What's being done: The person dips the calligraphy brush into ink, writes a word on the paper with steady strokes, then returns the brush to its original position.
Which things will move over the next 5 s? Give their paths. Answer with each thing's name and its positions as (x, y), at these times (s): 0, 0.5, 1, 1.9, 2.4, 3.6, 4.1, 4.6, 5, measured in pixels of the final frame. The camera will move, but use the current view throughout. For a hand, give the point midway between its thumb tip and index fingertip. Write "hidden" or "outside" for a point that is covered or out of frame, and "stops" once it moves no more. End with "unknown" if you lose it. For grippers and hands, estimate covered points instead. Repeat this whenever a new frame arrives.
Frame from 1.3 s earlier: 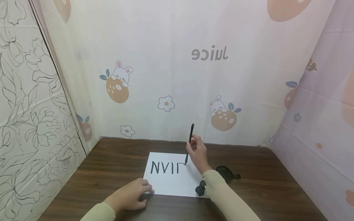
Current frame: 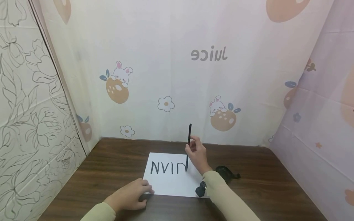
black calligraphy brush: (189, 147) (187, 148) (186, 149) (183, 150) (182, 149) (185, 147) (187, 145) (192, 144) (196, 144)
right hand: (193, 143) (191, 143) (190, 144) (188, 144) (186, 144) (191, 141) (194, 140) (199, 140) (202, 140)

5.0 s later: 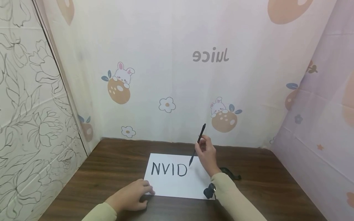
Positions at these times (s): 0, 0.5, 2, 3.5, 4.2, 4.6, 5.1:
black calligraphy brush: (197, 145) (198, 145) (197, 148) (197, 150) stops

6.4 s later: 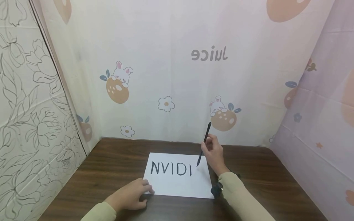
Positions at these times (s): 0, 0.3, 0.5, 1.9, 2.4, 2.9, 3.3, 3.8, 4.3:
black calligraphy brush: (204, 144) (205, 144) (204, 144) (203, 148) (202, 149) (201, 150) (200, 151) stops
right hand: (210, 140) (211, 140) (211, 140) (208, 144) (207, 145) (206, 145) stops

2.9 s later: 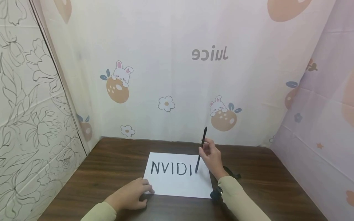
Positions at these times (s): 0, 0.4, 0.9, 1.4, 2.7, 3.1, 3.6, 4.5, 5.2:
black calligraphy brush: (201, 150) (200, 151) (200, 152) (200, 152) (208, 145) (208, 144) (208, 146) (208, 147) (209, 149)
right hand: (207, 145) (206, 146) (205, 147) (205, 147) (215, 141) (215, 141) stops

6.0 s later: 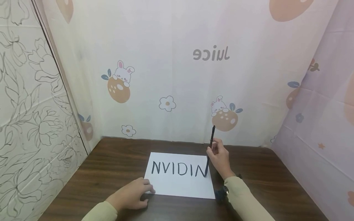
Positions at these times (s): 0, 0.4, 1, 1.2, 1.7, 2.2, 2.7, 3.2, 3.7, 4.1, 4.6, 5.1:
black calligraphy brush: (210, 151) (210, 152) (210, 150) (210, 147) (207, 147) (205, 148) (206, 149) (207, 149) (208, 148) (210, 146) (212, 145) (216, 143)
right hand: (216, 145) (216, 146) (216, 143) (216, 142) (214, 142) (212, 143) (212, 144) (213, 145) (213, 144) (216, 142) (219, 139) (222, 137)

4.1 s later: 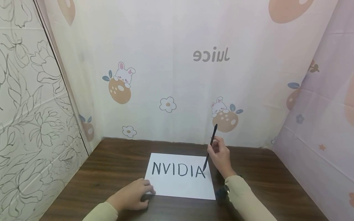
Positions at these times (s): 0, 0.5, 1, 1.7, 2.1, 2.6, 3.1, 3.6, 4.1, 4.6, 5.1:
black calligraphy brush: (210, 147) (212, 146) (216, 144) (227, 145) (234, 153) (237, 161) (237, 166) (235, 171) (234, 173) stops
right hand: (216, 143) (219, 140) (222, 138) (233, 138) (240, 142) (243, 150) (241, 155) (238, 160) (236, 164) stops

